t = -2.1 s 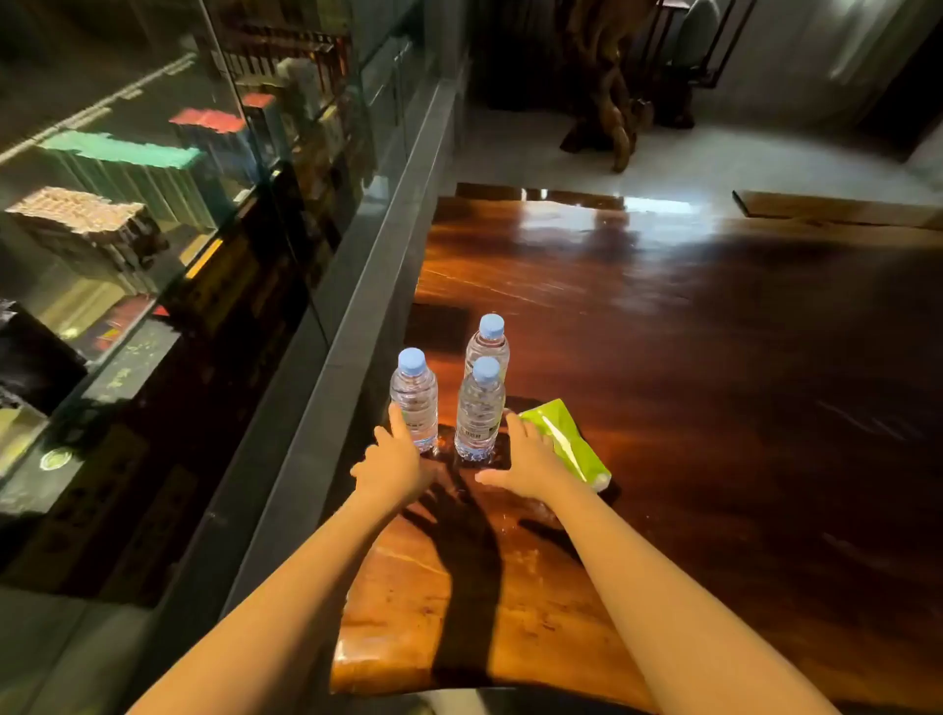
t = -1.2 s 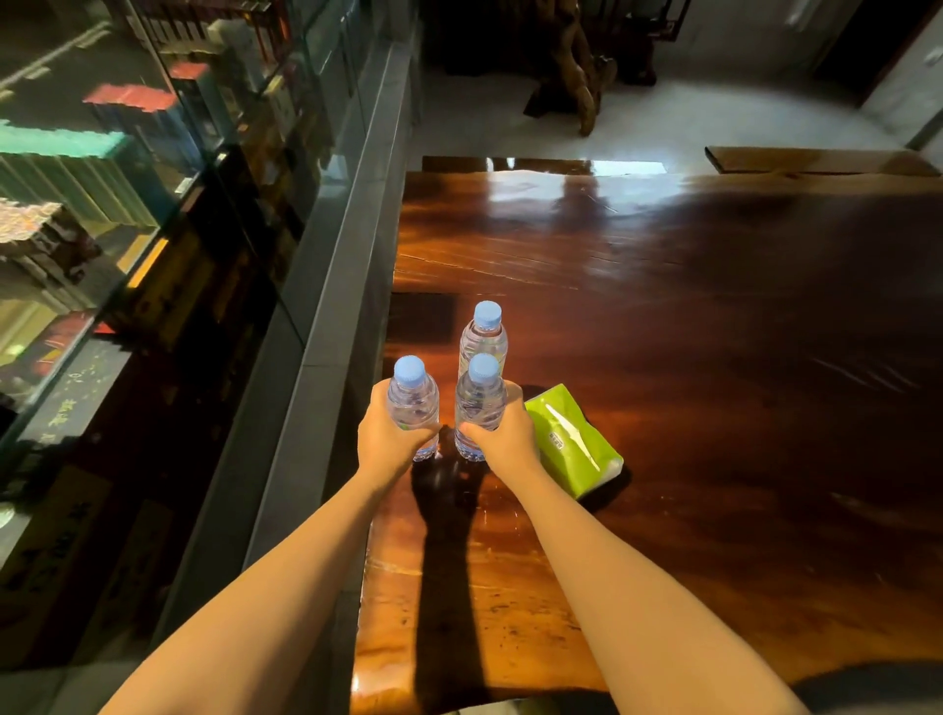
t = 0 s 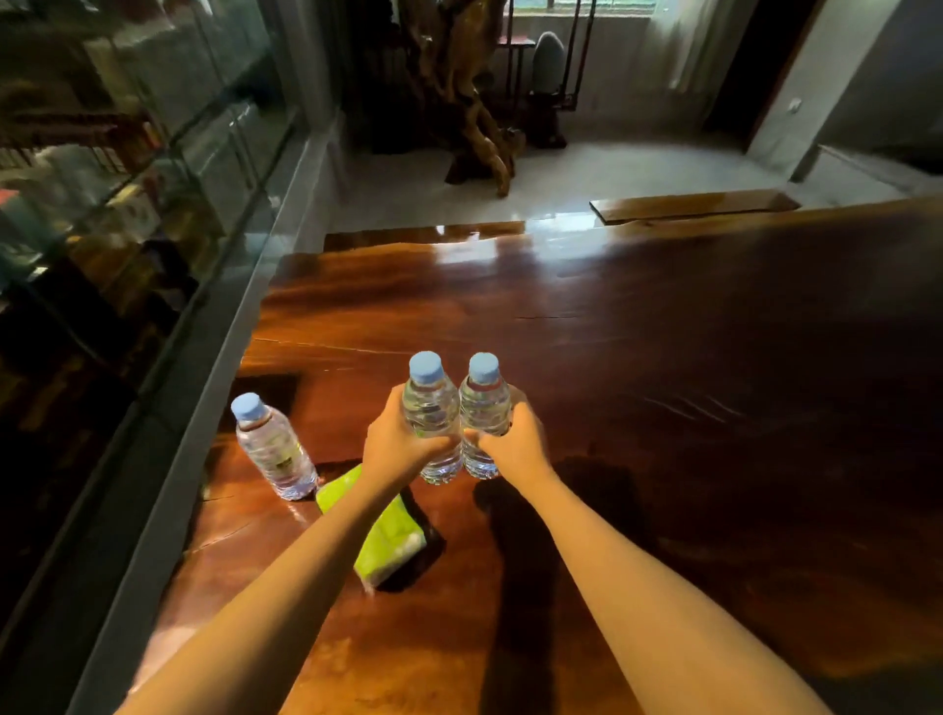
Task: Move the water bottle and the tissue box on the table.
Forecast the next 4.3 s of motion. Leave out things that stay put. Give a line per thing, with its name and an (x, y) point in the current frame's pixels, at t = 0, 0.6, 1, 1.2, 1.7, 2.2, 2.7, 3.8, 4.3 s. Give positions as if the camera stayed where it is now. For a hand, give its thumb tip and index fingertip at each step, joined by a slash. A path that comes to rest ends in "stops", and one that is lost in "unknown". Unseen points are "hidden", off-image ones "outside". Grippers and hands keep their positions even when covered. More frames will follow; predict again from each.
clear water bottle with blue cap: (432, 416) (590, 416) stops
clear water bottle with blue cap: (485, 414) (630, 421) (640, 412) stops
clear water bottle with blue cap: (274, 447) (274, 447) (274, 447) (274, 447) (274, 447) (274, 447) (274, 447) (347, 431) (539, 456)
green tissue pack: (374, 528) (374, 528) (374, 528) (374, 528) (374, 528) (374, 528) (374, 528) (443, 488) (607, 523)
left hand: (459, 440)/(432, 393) (613, 438)/(586, 397) (622, 438)/(592, 403) (613, 445)/(587, 405) (610, 453)/(581, 402) (501, 497)/(493, 478) (318, 518)/(317, 491) (372, 447)/(348, 413) (558, 483)/(538, 443)
right hand: (464, 432)/(488, 410) (612, 439)/(632, 401) (617, 431)/(639, 397) (619, 436)/(640, 401) (616, 439)/(646, 405) (529, 501)/(555, 502) (360, 503)/(411, 480) (417, 491)/(468, 438) (577, 523)/(630, 476)

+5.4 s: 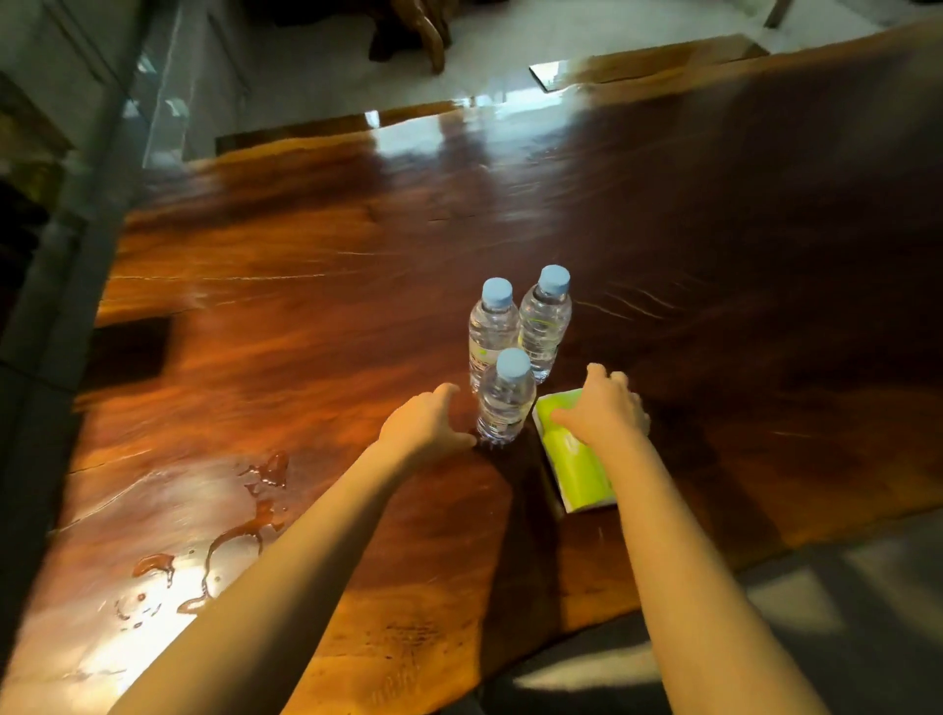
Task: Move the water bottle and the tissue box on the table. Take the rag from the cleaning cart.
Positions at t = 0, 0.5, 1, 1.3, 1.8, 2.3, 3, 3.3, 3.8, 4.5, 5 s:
green tissue pack: (578, 451) (600, 446) stops
left hand: (476, 440)/(457, 386) (141, 487)/(99, 436) outside unknown
right hand: (554, 408)/(592, 371) (234, 405)/(277, 326) outside unknown

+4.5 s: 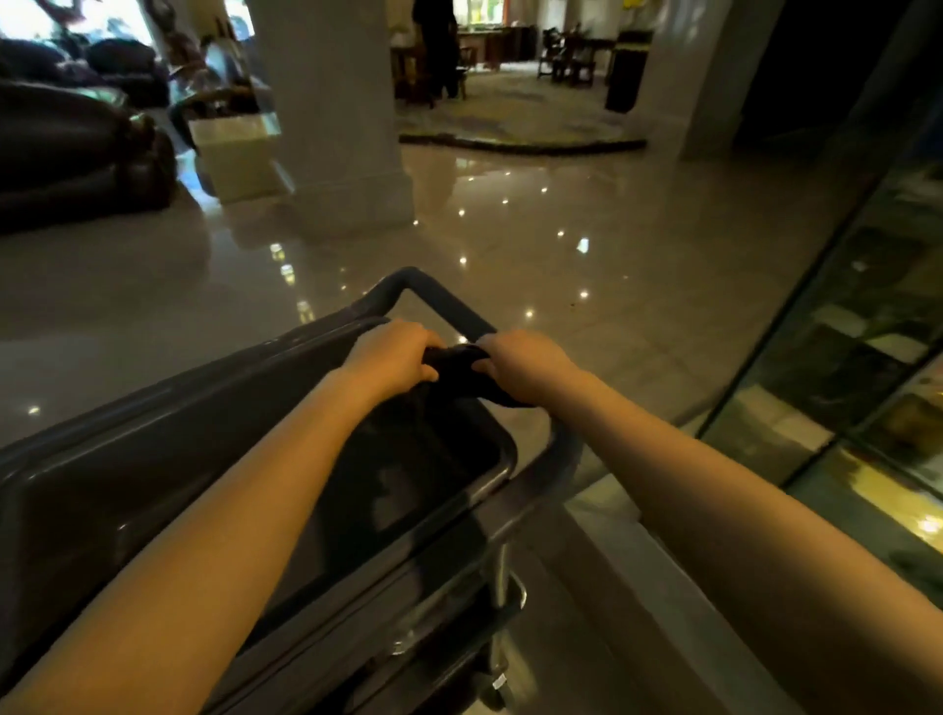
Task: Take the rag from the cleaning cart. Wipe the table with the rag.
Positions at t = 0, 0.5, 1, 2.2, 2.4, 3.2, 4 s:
dark gray rag: (469, 373) (847, 474) outside hidden hidden outside outside
left hand: (438, 373)/(449, 354) (856, 461)/(862, 450) outside unknown
right hand: (475, 358)/(480, 355) (929, 479)/(917, 468) outside unknown

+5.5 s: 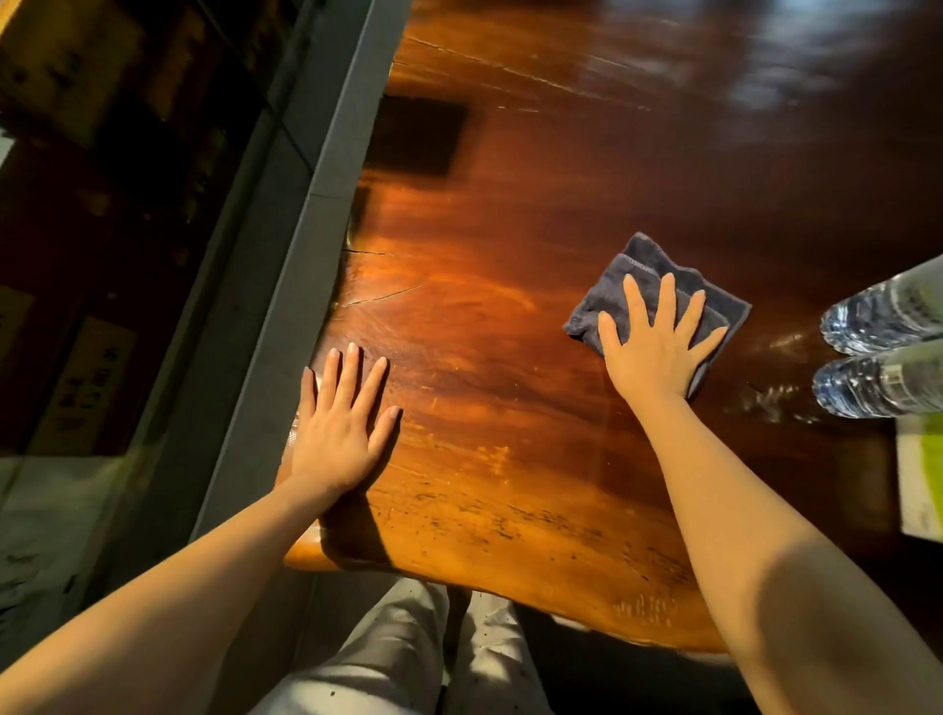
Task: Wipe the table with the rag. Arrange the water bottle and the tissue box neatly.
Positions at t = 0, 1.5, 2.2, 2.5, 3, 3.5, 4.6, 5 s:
dark gray rag: (656, 314) (447, 355) (423, 396) (502, 409) (591, 436) (505, 467) (463, 493) (472, 496)
left hand: (391, 404)/(377, 355) (390, 441)/(352, 391) (394, 480)/(345, 420) (393, 479)/(351, 420) (392, 478)/(357, 421) (386, 477)/(357, 423) (488, 448)/(475, 429) (771, 396)/(754, 378)
right hand: (606, 317)/(636, 279) (357, 361)/(393, 318) (347, 424)/(358, 374) (445, 439)/(456, 392) (527, 456)/(557, 412) (423, 487)/(465, 443) (534, 474)/(536, 465) (868, 434)/(841, 436)

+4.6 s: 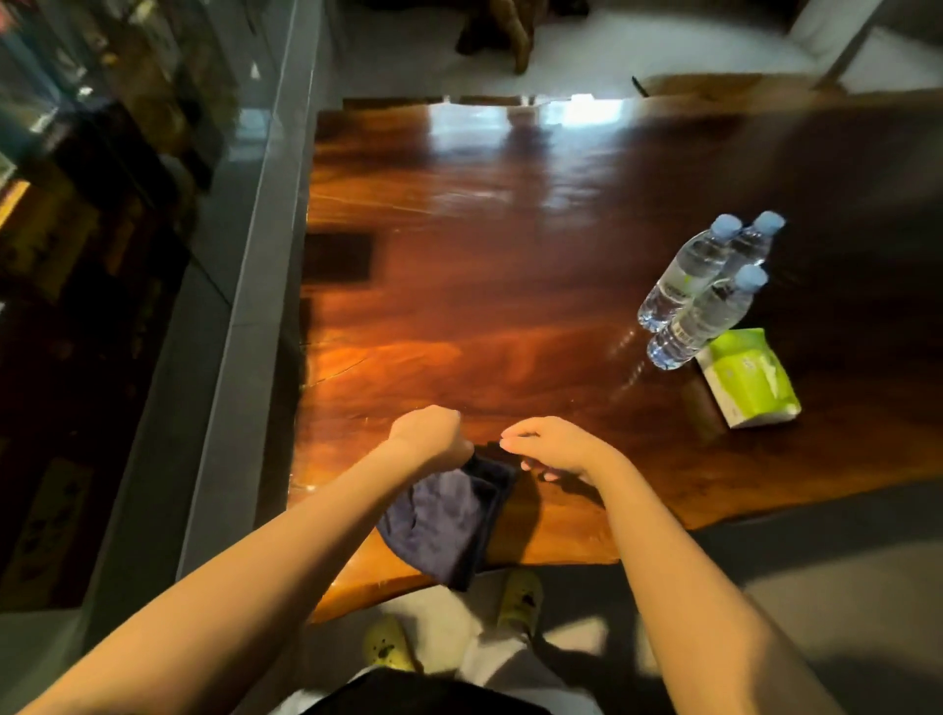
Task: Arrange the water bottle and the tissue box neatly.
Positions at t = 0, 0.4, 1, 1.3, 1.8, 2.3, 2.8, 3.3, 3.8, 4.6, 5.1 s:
clear water bottle with blue cap: (688, 274) (688, 274) (679, 272) (680, 274) (649, 280) (470, 297) (319, 329) (306, 319) stops
clear water bottle with blue cap: (706, 318) (706, 318) (684, 329) (678, 334) (685, 329) (552, 318) (401, 322) (374, 318) (368, 321) (352, 329) (352, 329)
left hand: (465, 437)/(449, 433) (619, 348)/(609, 345) (727, 270)/(688, 215) (734, 277)/(707, 236) (693, 284)/(670, 243) (503, 298)/(471, 254) (340, 328)/(305, 288) (324, 323)/(292, 280) (330, 325)/(297, 274) (392, 366)/(377, 356) (585, 341)/(574, 301)
right hand: (501, 440)/(500, 443) (672, 353)/(664, 364) (687, 324)/(732, 296) (686, 327)/(721, 308) (679, 318)/(722, 293) (539, 322)/(565, 283) (371, 334)/(395, 283) (339, 331)/(367, 283) (334, 338)/(363, 285) (439, 364)/(460, 346) (621, 341)/(639, 334)

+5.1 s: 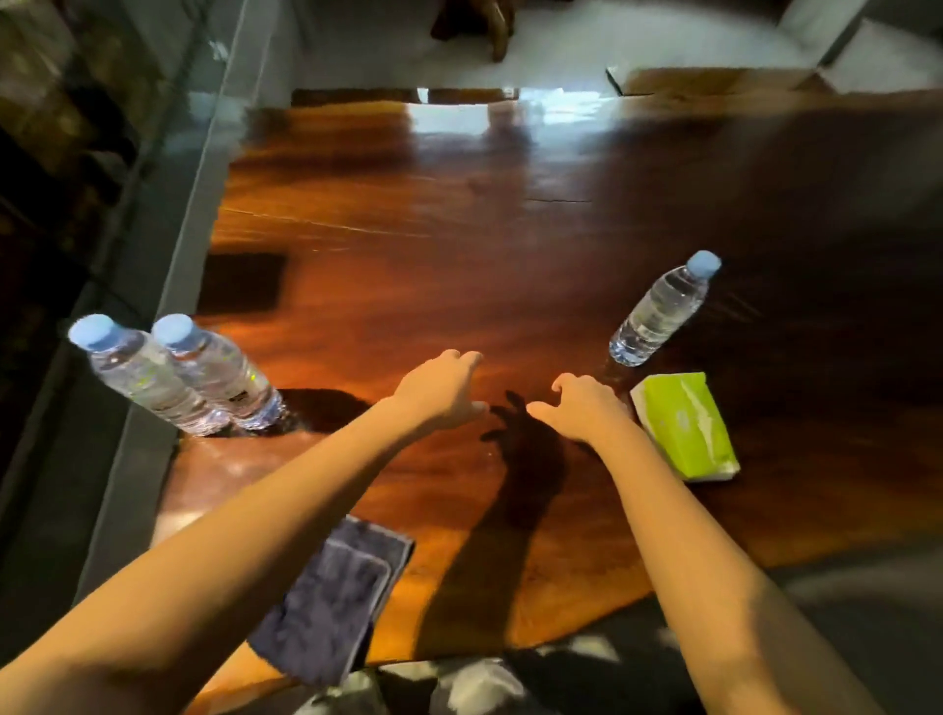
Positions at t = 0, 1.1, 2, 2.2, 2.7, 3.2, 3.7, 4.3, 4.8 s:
clear water bottle with blue cap: (663, 310) (651, 309) (448, 328) (377, 347) (300, 366) stops
green tissue pack: (685, 426) (669, 430) (537, 388) (484, 387) (420, 387) (396, 385) stops
dark gray rag: (333, 601) (333, 601) (333, 601) (333, 601) (333, 601) (333, 601) (333, 601) (345, 581) (357, 560)
left hand: (487, 404)/(481, 352) (692, 333)/(660, 282) (479, 347)/(438, 304) (410, 362)/(362, 324) (333, 374)/(277, 360) (317, 384)/(259, 347) (275, 470)/(286, 448) (289, 617)/(317, 528) (294, 589)/(316, 513)
right hand: (531, 401)/(558, 387) (640, 419)/(707, 371) (502, 393)/(532, 320) (445, 396)/(466, 319) (397, 421)/(370, 346) (383, 415)/(341, 349) (365, 435)/(365, 382) (303, 609)/(323, 528) (317, 596)/(327, 519)

